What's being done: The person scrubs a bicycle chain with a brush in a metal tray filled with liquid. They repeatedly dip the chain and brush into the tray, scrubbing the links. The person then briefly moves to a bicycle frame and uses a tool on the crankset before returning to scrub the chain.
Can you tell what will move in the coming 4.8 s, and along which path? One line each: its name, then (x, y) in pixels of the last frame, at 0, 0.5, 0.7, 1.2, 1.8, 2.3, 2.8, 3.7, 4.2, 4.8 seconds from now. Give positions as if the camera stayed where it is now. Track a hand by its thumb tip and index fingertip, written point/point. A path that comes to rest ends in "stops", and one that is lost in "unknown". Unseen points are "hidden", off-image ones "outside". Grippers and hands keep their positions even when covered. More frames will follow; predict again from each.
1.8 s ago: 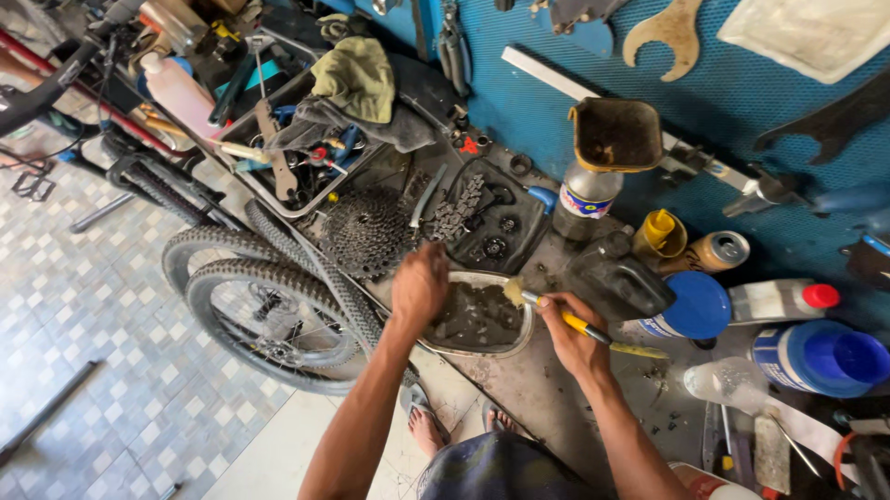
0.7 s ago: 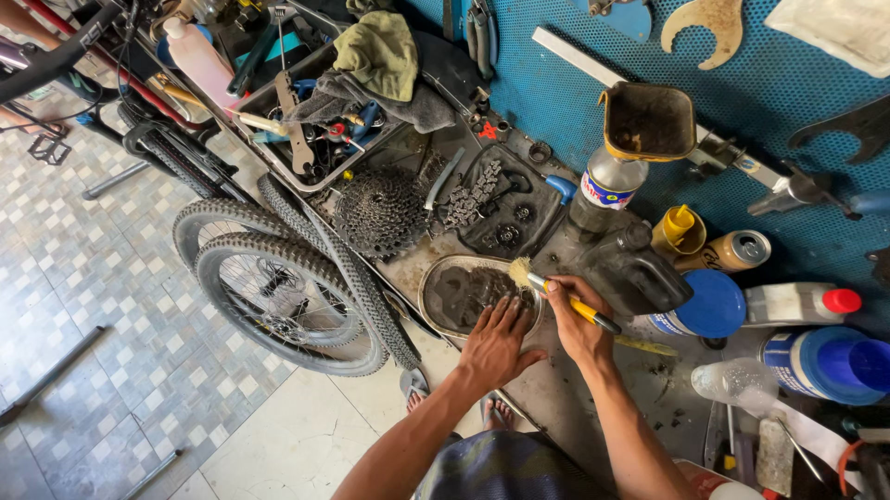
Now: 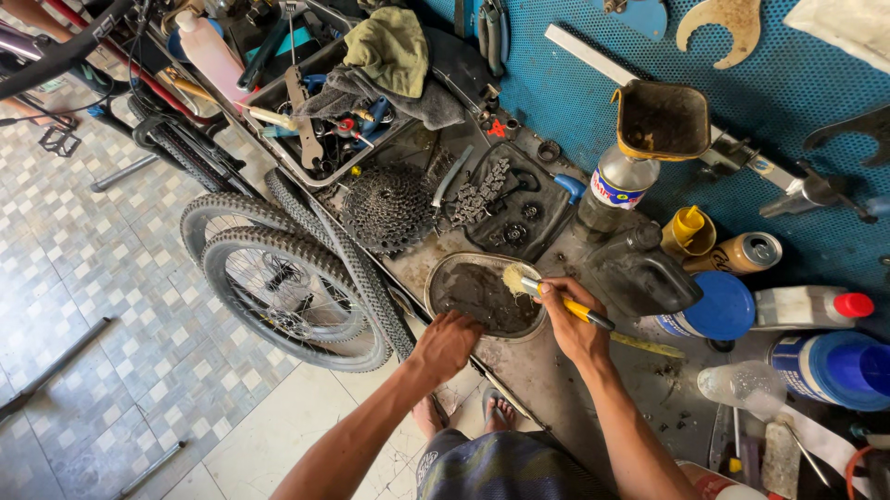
yellow-handled brush: (559, 299) (550, 305) (549, 305) (541, 307) (531, 303) (512, 288) stops
small dark bicycle part: hidden hidden hidden (467, 317) (470, 279) (461, 275) (458, 276) (479, 275) (481, 281) (479, 274)
left hand: (465, 335)/(480, 327) (479, 344)/(488, 303) (475, 340)/(477, 315) (454, 316)/(465, 314) (467, 287)/(471, 270) (467, 282)/(467, 262) (465, 284)/(463, 261) (476, 277)/(476, 270) (475, 275)/(481, 269) (478, 281)/(472, 265)
right hand: (546, 287)/(542, 285) (535, 298)/(534, 297) (534, 297)/(535, 297) (527, 300)/(531, 297) (520, 301)/(529, 291) (497, 281)/(499, 286) (495, 284)/(496, 280) (498, 280)/(504, 275) (490, 278)/(497, 275) (488, 281)/(496, 276)

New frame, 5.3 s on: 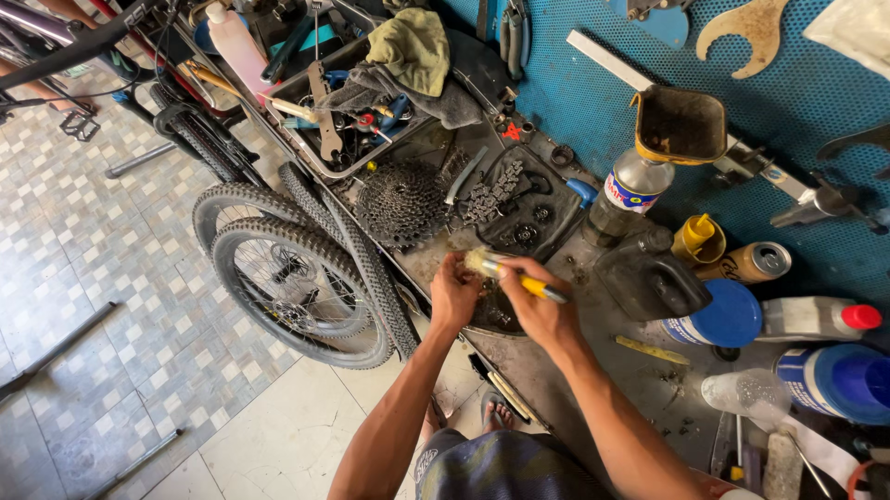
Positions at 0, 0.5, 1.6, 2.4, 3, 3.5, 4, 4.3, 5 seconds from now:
yellow-handled brush: (517, 278) (540, 290) (579, 320) (561, 318) (541, 288) (538, 285) (541, 290) (553, 298) (537, 288)
small metal bicycle part: hidden hidden hidden (496, 275) (482, 275) (480, 273) (481, 273) (491, 279) (475, 275)
left hand: (476, 278)/(470, 259) (479, 275)/(471, 257) (497, 248)/(503, 241) (492, 267)/(497, 257) (493, 280)/(491, 256) (491, 278)/(489, 258) (493, 280)/(486, 268) (484, 273)/(492, 266) (489, 278)/(487, 254)
right hand: (507, 276)/(504, 268) (526, 281)/(525, 275) (567, 312)/(568, 306) (549, 318)/(557, 305) (528, 280)/(530, 279) (527, 278)/(528, 273) (529, 283)/(531, 278) (542, 295)/(546, 291) (528, 283)/(528, 273)

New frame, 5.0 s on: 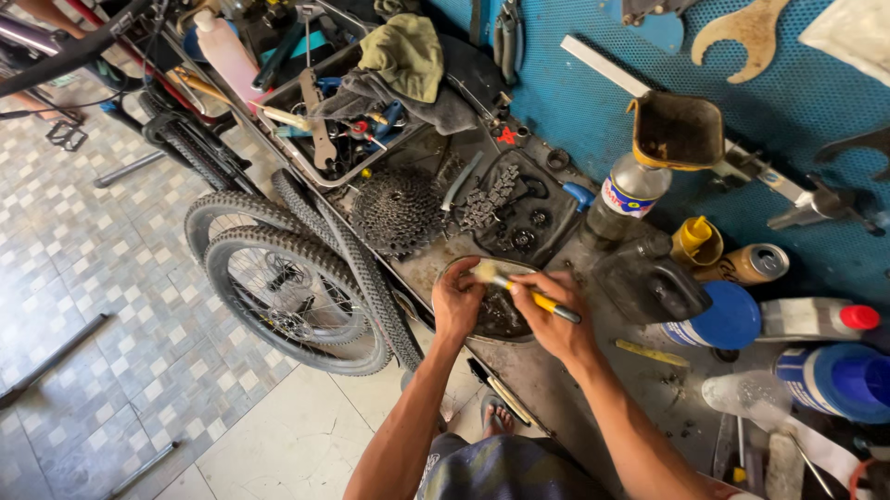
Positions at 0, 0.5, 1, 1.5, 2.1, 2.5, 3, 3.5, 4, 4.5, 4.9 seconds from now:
yellow-handled brush: (528, 294) (536, 291) (539, 306) (525, 286) (539, 293) (526, 288) (526, 313) (530, 284) (532, 290) (536, 300) (548, 303)
right hand: (519, 290)/(519, 279) (526, 285)/(527, 282) (529, 306)/(532, 298) (513, 281)/(512, 272) (524, 279)/(524, 280) (521, 282)/(521, 280) (512, 323)/(525, 305) (518, 276)/(520, 282) (521, 284)/(525, 288) (522, 293)/(525, 281) (537, 300)/(543, 293)

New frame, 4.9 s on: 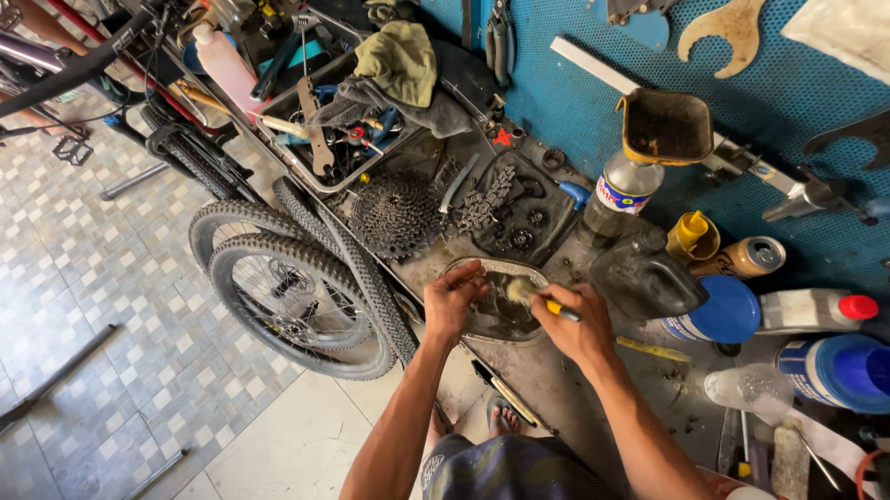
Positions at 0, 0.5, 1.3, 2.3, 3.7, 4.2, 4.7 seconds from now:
yellow-handled brush: (545, 303) (525, 303) (561, 309) (572, 305) (571, 298) (565, 301) (549, 310)
left hand: (475, 283)/(478, 265) (475, 288)/(475, 262) (493, 266)/(497, 255) (498, 301)/(471, 275) (511, 359)/(499, 315) (515, 360)/(512, 324) (481, 330)/(493, 329)
right hand: (535, 301)/(540, 294) (513, 299)/(515, 288) (548, 304)/(550, 296) (559, 295)/(559, 290) (556, 287)/(558, 282) (549, 293)/(550, 289) (538, 308)/(541, 296)

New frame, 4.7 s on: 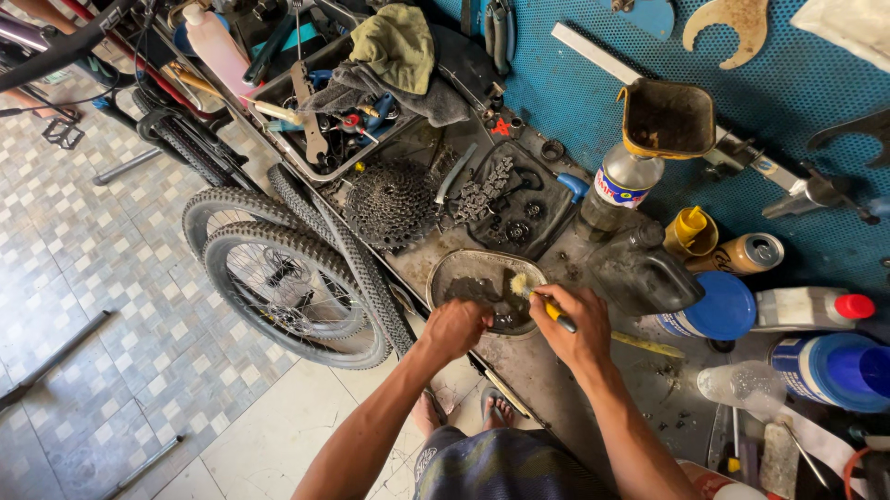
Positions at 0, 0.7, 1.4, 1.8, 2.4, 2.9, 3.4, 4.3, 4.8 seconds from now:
yellow-handled brush: (547, 306) (531, 294) (543, 301) (535, 291) (527, 295) (554, 310) (571, 320) (582, 296) (577, 296)
left hand: (476, 322)/(488, 322) (470, 279)/(473, 261) (473, 279)/(482, 273) (473, 279)/(472, 255) (471, 278)/(471, 253) (495, 277)/(497, 268) (489, 235)/(493, 231) (557, 327)/(511, 273) (546, 356)/(529, 308)
right hand: (535, 302)/(539, 291) (515, 287)/(515, 282) (532, 297)/(538, 290) (518, 282)/(522, 281) (512, 290)/(514, 280) (541, 305)/(544, 298) (558, 310)/(560, 306) (570, 285)/(567, 279) (564, 283)/(560, 280)

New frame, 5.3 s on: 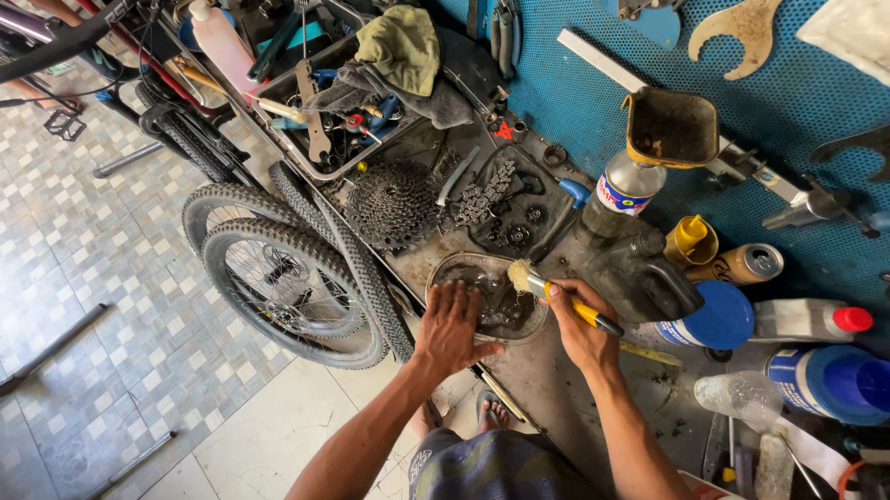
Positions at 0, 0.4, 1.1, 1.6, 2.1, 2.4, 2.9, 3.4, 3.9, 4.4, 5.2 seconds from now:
yellow-handled brush: (566, 300) (563, 299) (541, 310) (535, 307) (531, 308) (526, 290) (529, 296) (521, 291) (525, 289) (527, 285) (522, 305)
small dark bicycle part: hidden hidden (468, 286) (476, 286) (480, 280) (469, 281) (466, 280) (466, 279) (490, 285) (490, 282) (471, 280)
left hand: (505, 347)/(477, 288) (493, 348)/(468, 316) (467, 293)/(475, 285) (472, 288)/(477, 274) (475, 282)/(476, 271) (475, 282)/(477, 267) (474, 283)/(472, 255) (476, 285)/(473, 259) (480, 288)/(488, 276) (479, 275)/(482, 267) (473, 277)/(476, 272)
right hand: (554, 288)/(550, 285) (547, 287)/(545, 286) (530, 306)/(531, 301) (523, 310)/(532, 298) (519, 309)/(528, 299) (515, 280)/(511, 282) (514, 285)/(518, 286) (510, 289)/(512, 282) (505, 286)/(508, 281) (503, 282)/(507, 277) (511, 310)/(522, 293)

